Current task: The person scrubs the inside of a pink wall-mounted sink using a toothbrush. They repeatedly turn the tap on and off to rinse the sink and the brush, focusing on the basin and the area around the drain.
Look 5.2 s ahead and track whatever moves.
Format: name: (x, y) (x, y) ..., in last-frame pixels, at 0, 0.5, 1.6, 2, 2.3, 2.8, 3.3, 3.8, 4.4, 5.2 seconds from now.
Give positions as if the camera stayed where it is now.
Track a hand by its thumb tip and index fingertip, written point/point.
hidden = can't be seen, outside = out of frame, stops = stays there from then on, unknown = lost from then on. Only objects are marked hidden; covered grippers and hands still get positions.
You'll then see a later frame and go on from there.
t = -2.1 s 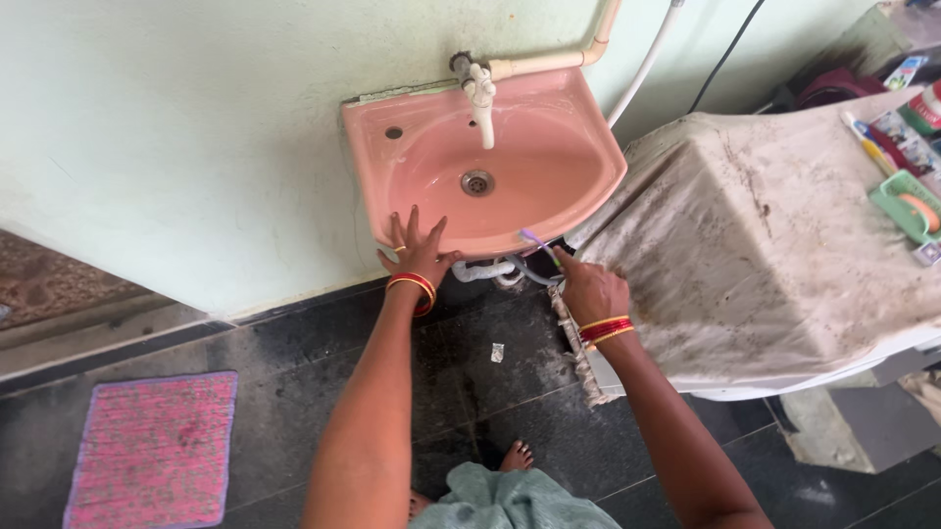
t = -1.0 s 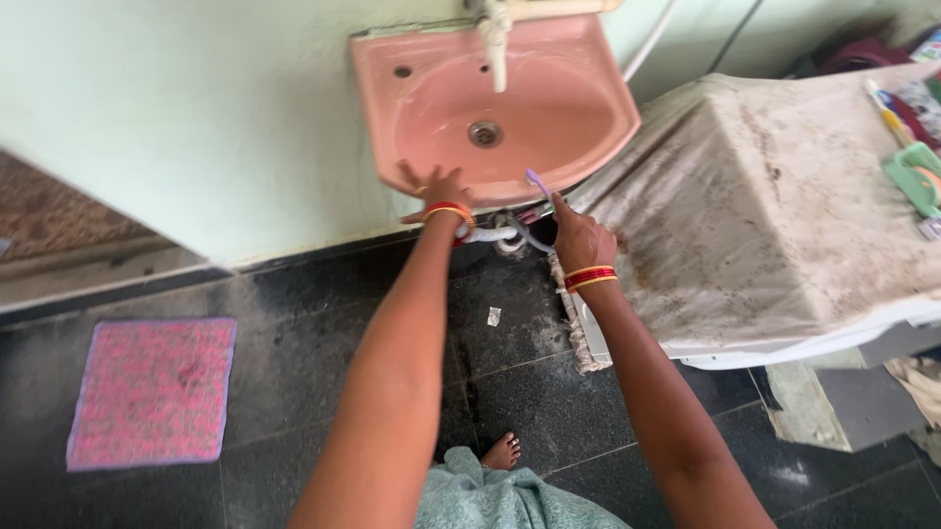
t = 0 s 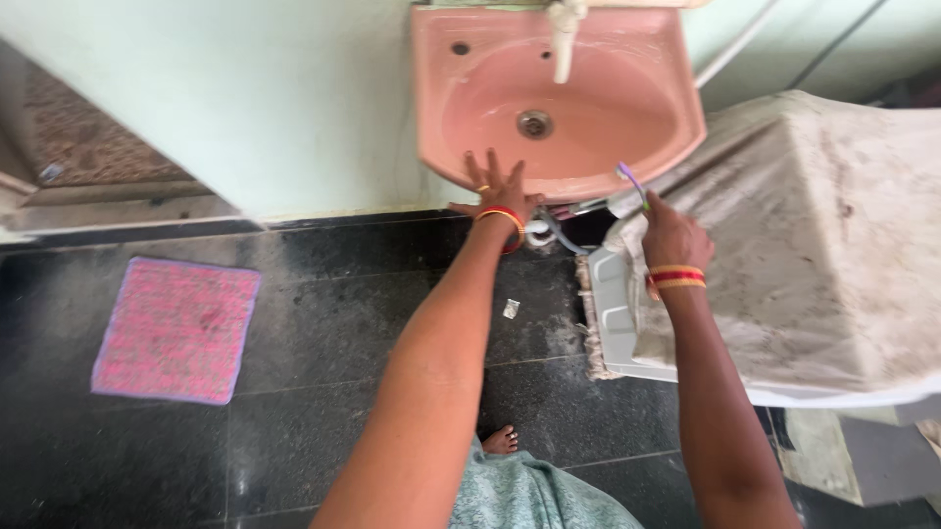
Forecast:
purple and green toothbrush: (640, 191) (668, 183) (573, 220) (563, 211) (482, 211) (470, 208) (471, 196) (446, 184) (450, 132) (502, 191)
left hand: (541, 201)/(522, 164) (534, 207)/(518, 170) (536, 209)/(518, 169) (515, 190)/(513, 152) (446, 167)/(432, 126) (433, 154)/(408, 109) (431, 127)/(407, 90) (409, 103)/(400, 88) (416, 101)/(401, 85) (431, 99)/(401, 82)
right hand: (650, 210)/(648, 192) (680, 205)/(677, 185) (585, 252)/(582, 221) (576, 249)/(576, 216) (504, 248)/(498, 214) (487, 243)/(483, 210) (484, 226)/(482, 197) (462, 215)/(458, 186) (462, 153)/(458, 134) (525, 216)/(515, 187)

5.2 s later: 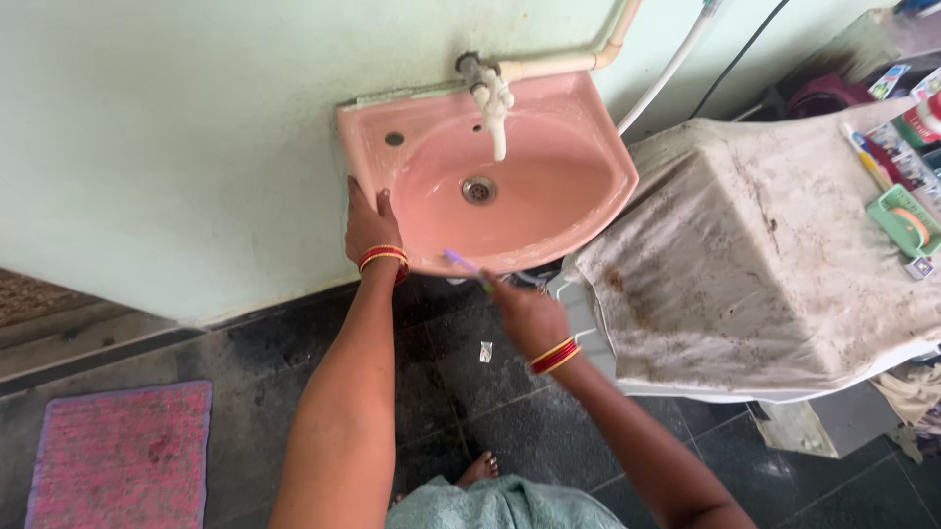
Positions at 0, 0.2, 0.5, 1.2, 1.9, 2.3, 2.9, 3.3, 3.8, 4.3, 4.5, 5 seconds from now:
purple and green toothbrush: (475, 272) (498, 277) (520, 277) (546, 275) (554, 268) (567, 256) (630, 218) (633, 212) (609, 137) (591, 130) stops
right hand: (503, 292)/(486, 265) (517, 301)/(511, 277) (538, 301)/(530, 275) (559, 300)/(555, 271) (574, 295)/(565, 272) (585, 282)/(580, 258) (643, 245)/(641, 226) (644, 236)/(644, 214) (623, 160)/(615, 139) (602, 157)/(595, 136) (602, 159)/(599, 140) (600, 157)/(603, 149)

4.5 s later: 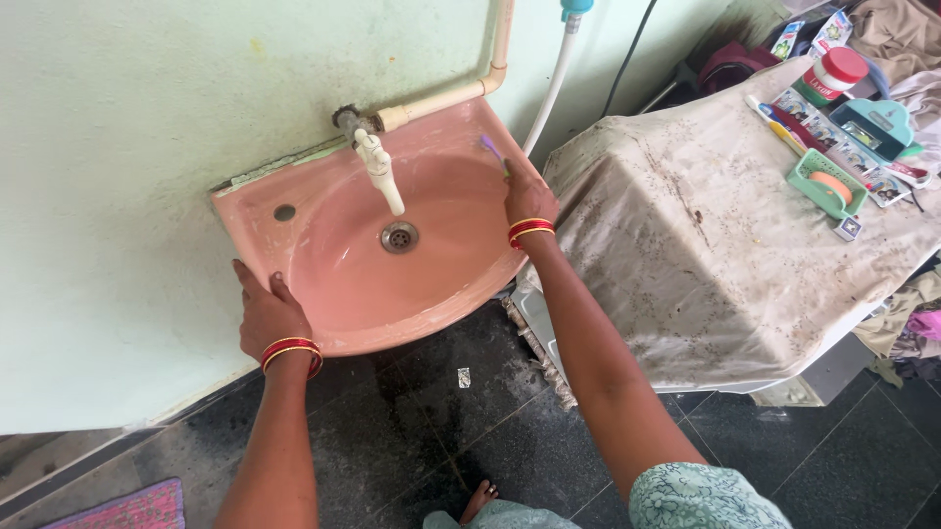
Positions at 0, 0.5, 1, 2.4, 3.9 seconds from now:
purple and green toothbrush: (501, 157) (501, 154) (438, 182) (307, 205) (304, 202)
left hand: (277, 274)/(230, 261) (276, 272)/(225, 255) (282, 261)/(236, 248) (287, 237)/(241, 223) (283, 240)/(234, 229)
right hand: (511, 180)/(503, 161) (510, 177)/(512, 167) (440, 187)/(449, 185) (326, 220)/(335, 216) (326, 214)/(337, 210)

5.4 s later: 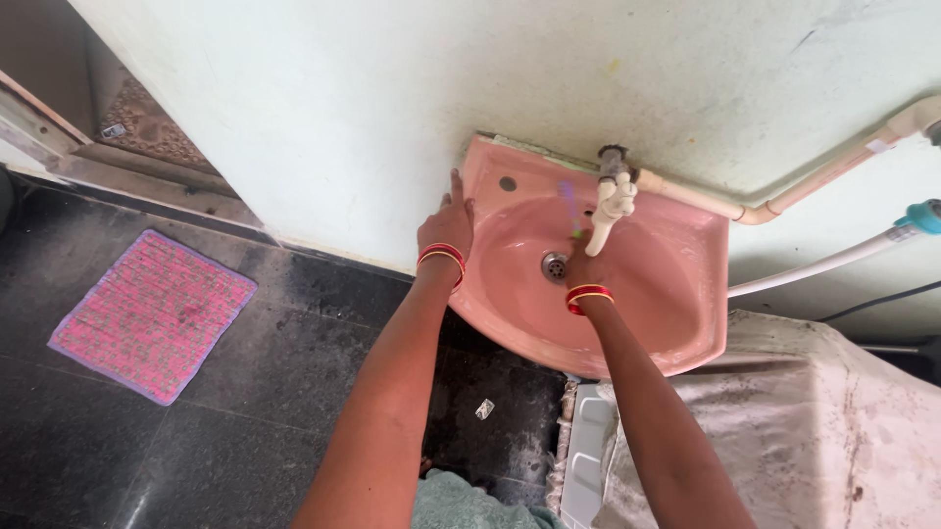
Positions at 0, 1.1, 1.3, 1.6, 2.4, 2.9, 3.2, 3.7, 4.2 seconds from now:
purple and green toothbrush: (573, 216) (666, 275) (707, 312) (707, 333) (669, 296) (650, 273) (649, 259) (707, 313) (727, 409)
left hand: (470, 200)/(452, 166) (544, 210)/(540, 173) (649, 225)/(636, 173) (638, 216)/(655, 188) (631, 221)/(634, 171) (642, 219)/(637, 172) (642, 221)/(639, 172) (638, 225)/(640, 177) (632, 219)/(640, 176)
right hand: (562, 248)/(564, 237) (663, 295)/(664, 305) (702, 328)/(700, 339) (704, 353)/(698, 355) (664, 317)/(662, 327) (651, 297)/(649, 307) (655, 287)/(652, 288) (701, 330)/(694, 328) (732, 435)/(727, 449)

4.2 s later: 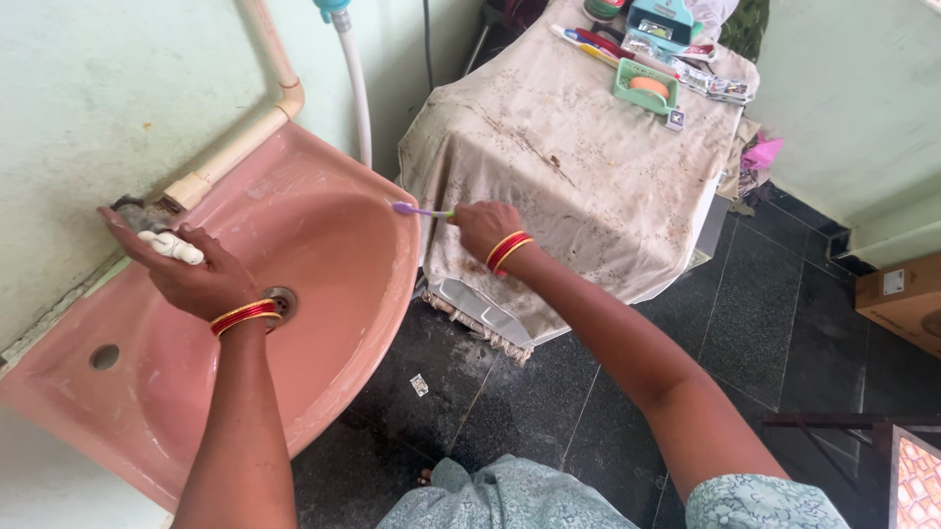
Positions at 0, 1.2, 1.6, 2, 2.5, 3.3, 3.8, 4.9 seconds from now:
purple and green toothbrush: (435, 213) (384, 181) (406, 186) (348, 160) (361, 193) (431, 246) (413, 321) (357, 393)
left hand: (180, 240)/(109, 219) (181, 234)/(102, 213) (176, 233)/(98, 214) (183, 232)/(112, 214) (181, 230)/(110, 214) (182, 219)/(107, 200) (186, 421)/(102, 400) (130, 428)/(89, 402)
right hand: (455, 220)/(467, 227) (421, 183)/(409, 177) (442, 183)/(437, 189) (382, 170)/(352, 159) (391, 195)/(378, 186) (459, 260)/(435, 243) (439, 330)/(412, 317) (387, 405)/(354, 391)

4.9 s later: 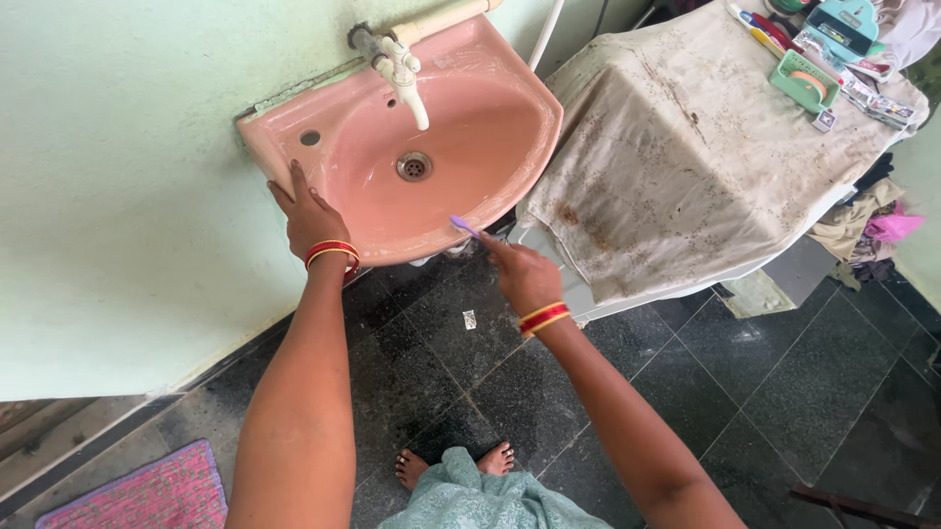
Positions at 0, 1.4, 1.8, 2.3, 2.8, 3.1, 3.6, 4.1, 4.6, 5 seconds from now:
purple and green toothbrush: (479, 237) (418, 258) (447, 250) (448, 252) (498, 235) (502, 226) (541, 200) (548, 174) (571, 141) (501, 232)
left hand: (310, 194)/(293, 162) (306, 190)/(293, 158) (337, 203)/(292, 161) stops
right hand: (498, 257)/(478, 234) (438, 273)/(419, 253) (462, 266)/(446, 250) (471, 270)/(456, 250) (517, 258)/(502, 234) (524, 246)/(509, 224) (555, 219)/(543, 200) (563, 194)/(550, 174) (582, 162)/(569, 141) (524, 252)/(504, 225)

